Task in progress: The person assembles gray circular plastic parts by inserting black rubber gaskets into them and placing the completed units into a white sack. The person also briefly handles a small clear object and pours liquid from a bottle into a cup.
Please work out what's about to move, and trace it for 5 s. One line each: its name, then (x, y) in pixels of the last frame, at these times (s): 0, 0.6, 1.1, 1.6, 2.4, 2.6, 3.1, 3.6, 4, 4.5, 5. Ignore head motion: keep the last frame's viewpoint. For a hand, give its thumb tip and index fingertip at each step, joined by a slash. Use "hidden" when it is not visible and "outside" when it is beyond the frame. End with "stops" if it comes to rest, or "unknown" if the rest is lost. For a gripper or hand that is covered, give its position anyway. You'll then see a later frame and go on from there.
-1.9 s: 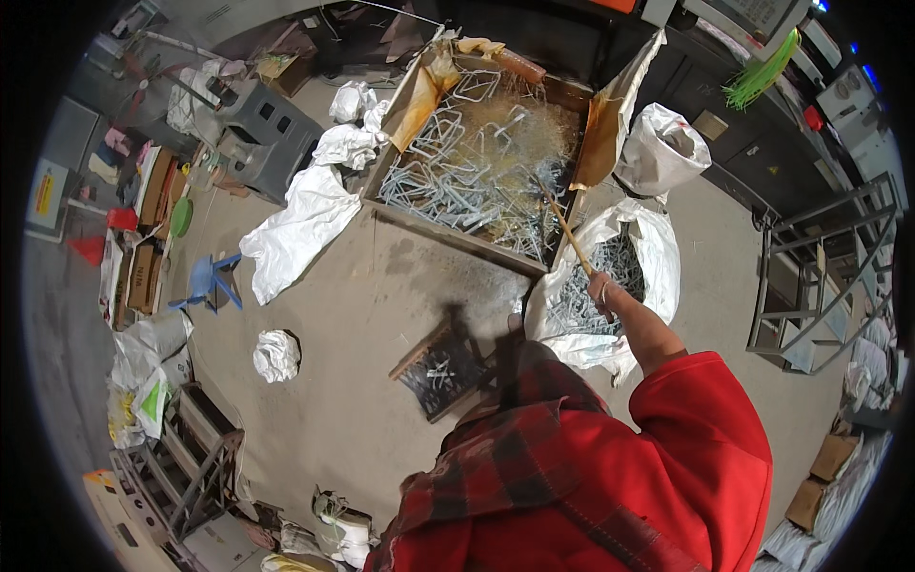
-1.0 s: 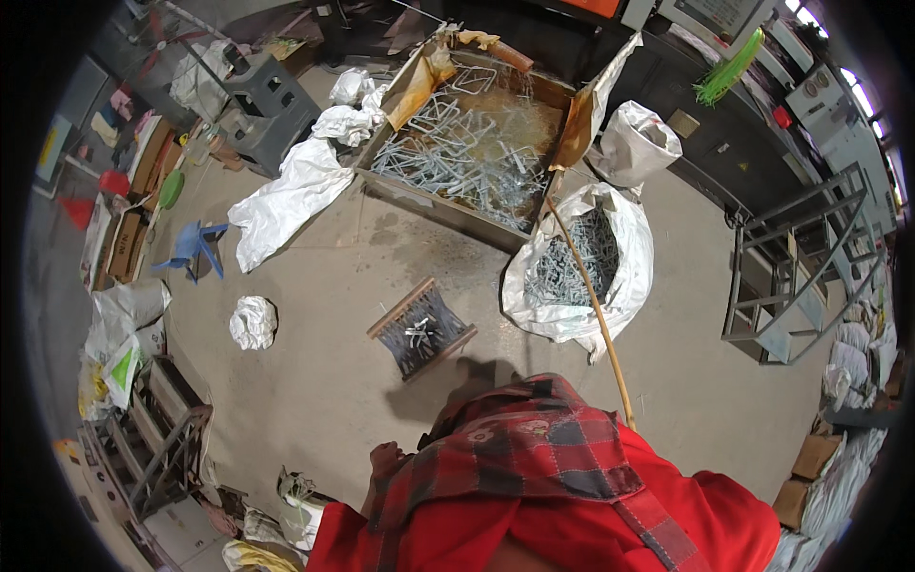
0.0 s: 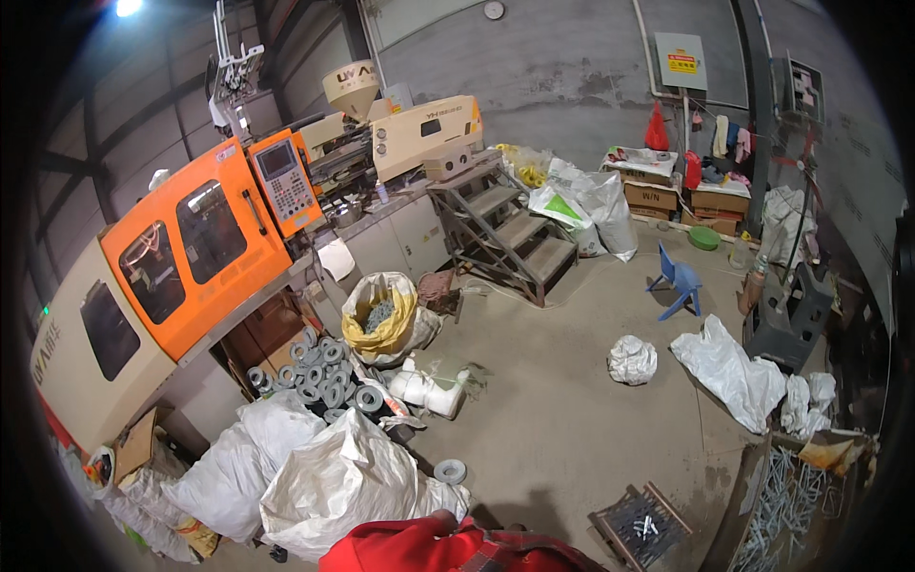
large white woven sack: (731, 375) (731, 375) (731, 375) (731, 375) (731, 375) (731, 375) (731, 375) (731, 375) (731, 375) (716, 370) (729, 355)
left hand: (455, 528)/(450, 528) (443, 461)/(442, 467) (485, 405)/(484, 411) unknown
right hand: (638, 521)/(641, 525) (625, 483)/(628, 485) (600, 436)/(603, 436) (602, 433)/(601, 438) (579, 461)/(587, 468) (595, 452)/(598, 462) (673, 412)/(675, 418) (725, 370)/(725, 379) (708, 370)/(707, 374) (723, 377)/(722, 380) (719, 344)/(738, 349)

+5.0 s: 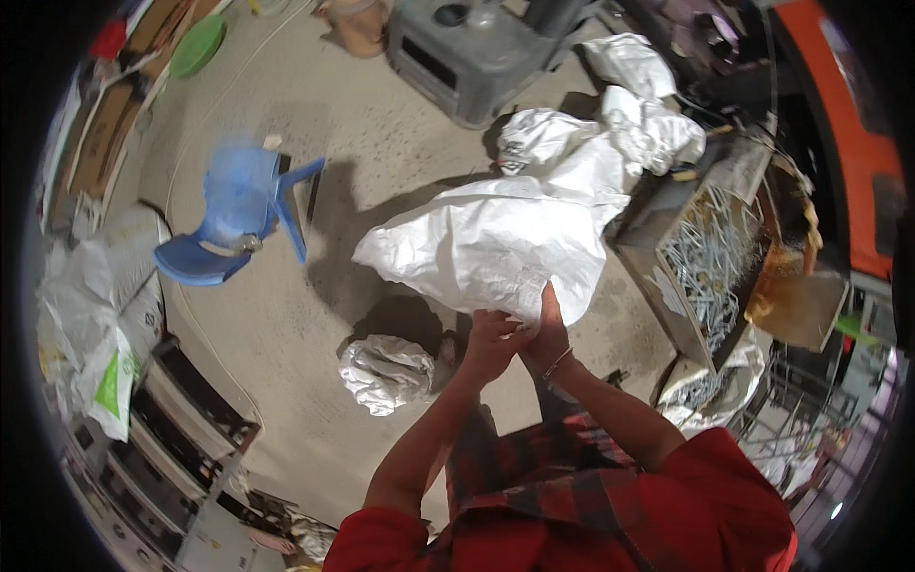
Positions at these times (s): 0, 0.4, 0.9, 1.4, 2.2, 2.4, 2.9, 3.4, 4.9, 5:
large white woven sack: (500, 246) (534, 350) (565, 472) (615, 528) (604, 429) (590, 467) (555, 510) (607, 465) (578, 482) (571, 477)
left hand: (526, 334)/(526, 323) (519, 377)/(539, 346) (566, 497)/(615, 471) outside/(625, 544) (587, 428)/(596, 408) (611, 544)/(615, 542) (581, 545)/(576, 518) (566, 508)/(577, 484) (576, 549)/(557, 517) (575, 548)/(552, 513)
right hand: (512, 334)/(547, 287) (623, 430)/(612, 385) (675, 500)/(650, 495) (700, 545)/(697, 536) (629, 507)/(650, 488) (602, 494)/(666, 454) (626, 531)/(616, 524) (595, 560)/(582, 539) (647, 513)/(639, 504) (647, 513)/(638, 504)

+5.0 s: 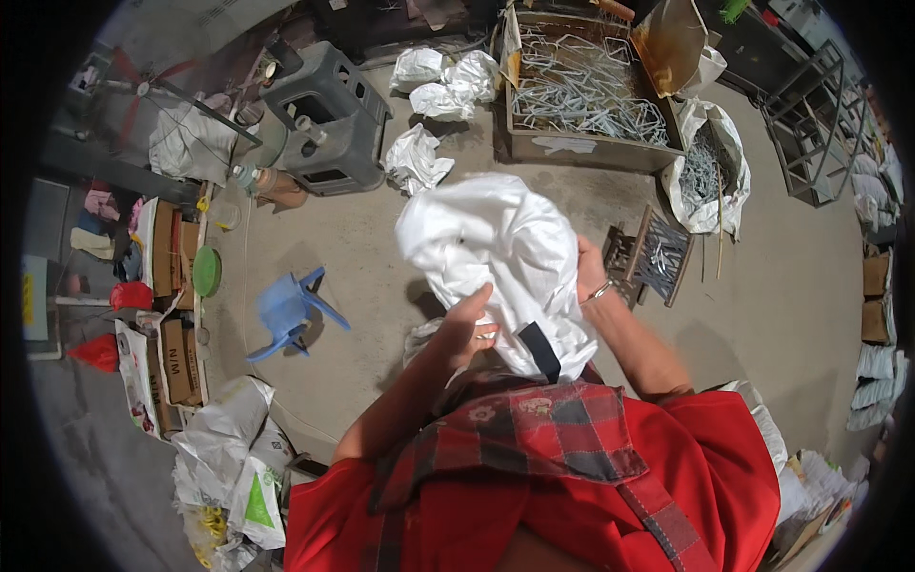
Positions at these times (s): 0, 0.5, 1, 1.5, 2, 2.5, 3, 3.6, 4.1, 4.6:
large white woven sack: (497, 269) (497, 250) (516, 247) (496, 258) (475, 281) (472, 277) (455, 206) (475, 138) (468, 154) (468, 154)
left hand: (483, 286)/(484, 292) (392, 249)/(398, 246) (483, 234)/(492, 237) (462, 250)/(456, 244) (466, 264)/(475, 264) (481, 344)/(476, 329) (447, 250)/(430, 223) (395, 356)/(389, 363) (450, 394)/(450, 398) (413, 332)/(421, 336)
right hand: (564, 234)/(536, 232) (599, 259)/(573, 260) (537, 225)/(546, 171) (562, 233)/(561, 231) (527, 246)/(512, 251) (527, 245)/(509, 250) (502, 153)/(496, 162) (415, 153)/(430, 153) (326, 147)/(335, 126) (332, 144)/(322, 134)

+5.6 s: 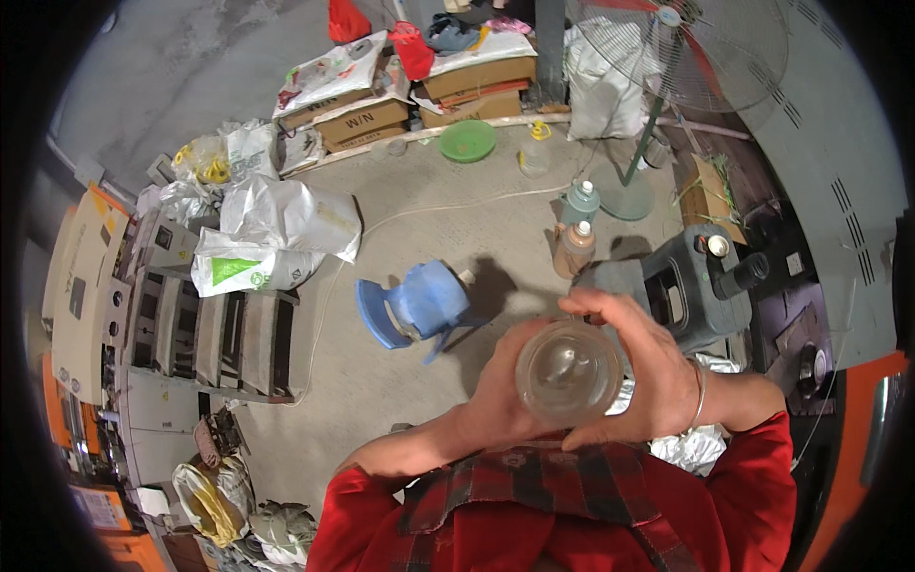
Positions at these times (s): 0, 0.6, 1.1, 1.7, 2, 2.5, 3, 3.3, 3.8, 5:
clear glass drinking bottle: (569, 373) (355, 551) outside outside outside outside hidden hidden hidden hidden
left hand: (583, 417)/(569, 330) (433, 507)/(378, 460) (374, 510)/(256, 490) (398, 526)/(266, 552) (429, 537)/outside (520, 571)/outside unknown
right hand: (577, 433)/(575, 296) (399, 517)/(399, 456) outside outside outside unknown

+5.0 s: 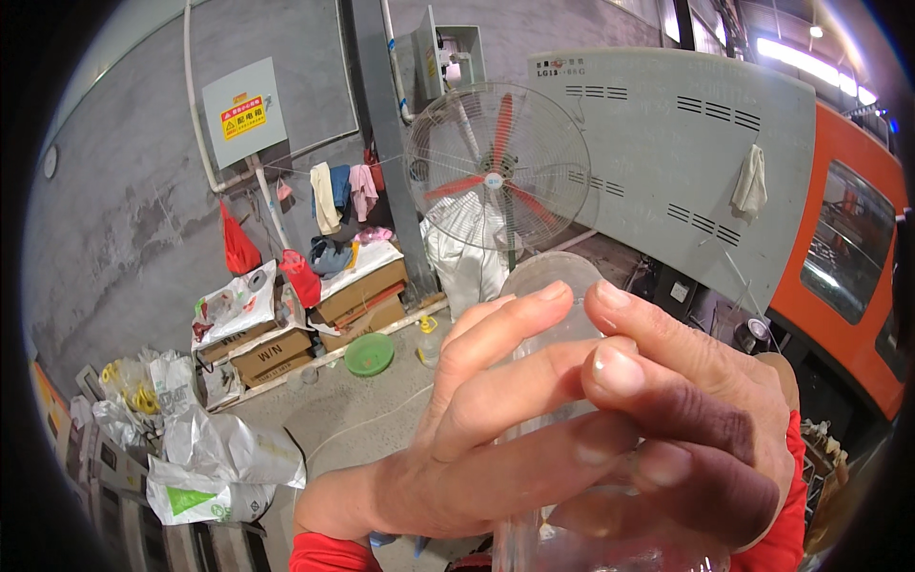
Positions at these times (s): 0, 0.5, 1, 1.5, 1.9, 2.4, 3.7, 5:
clear glass drinking bottle: (586, 436) (630, 435) (590, 441) (513, 464) (532, 474) (577, 417) (556, 398) (556, 398)
tan thermos flask: hidden hidden hidden (499, 406) (499, 406) (499, 406) (499, 406) (494, 443)
small white thermos stopper: hidden hidden hidden (498, 385) (498, 385) (498, 385) (498, 385) (481, 428)
right hand: (587, 488)/(627, 435) (619, 484)/(678, 429) (613, 427)/(591, 332) (530, 494)/(523, 409) (528, 488)/(532, 446) (570, 426)/(590, 410) (476, 413)/(474, 425) (484, 474)/(485, 475)

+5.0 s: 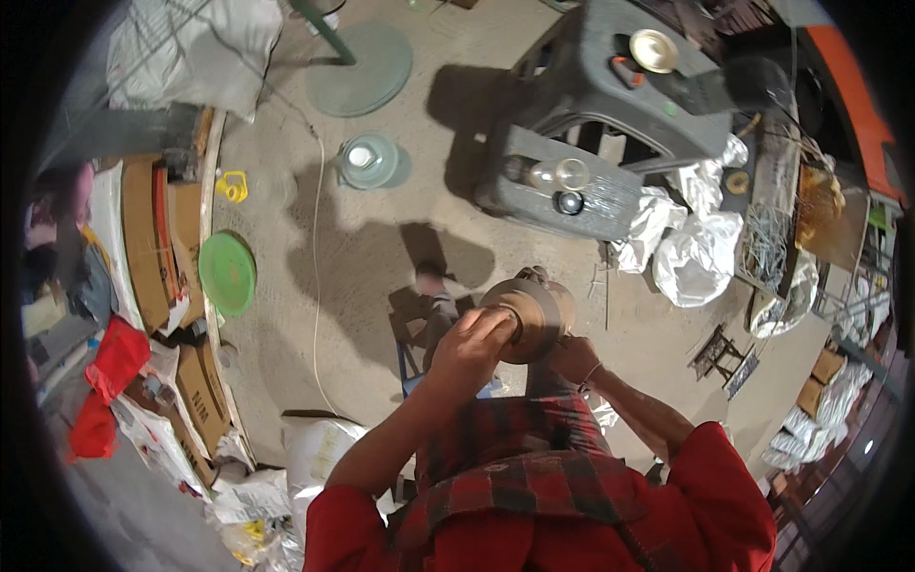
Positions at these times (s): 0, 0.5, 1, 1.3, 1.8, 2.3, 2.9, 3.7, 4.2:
tan thermos flask: (529, 316) (596, 320) (620, 283) (621, 269) (629, 268) (630, 271) (585, 259) (438, 183) (438, 203)
small white thermos stopper: (503, 323) (558, 336) (399, 327) (400, 338) (405, 338) (409, 338) (417, 328) (369, 344) (414, 234)
left hand: (504, 353)/(512, 323) (590, 366)/(598, 339) (406, 343)/(392, 327) (397, 351)/(385, 337) (401, 350)/(390, 337) (405, 351)/(394, 336) (411, 343)/(397, 324) (379, 334)/(362, 321) (429, 228)/(416, 215)
right hand: (549, 359)/(549, 355) (611, 365)/(616, 362) (619, 277)/(627, 278) (623, 256)/(616, 248) (621, 245)/(617, 238) (623, 250)/(618, 244) (598, 293)/(602, 298) (432, 226)/(432, 222) (431, 249)/(437, 238)

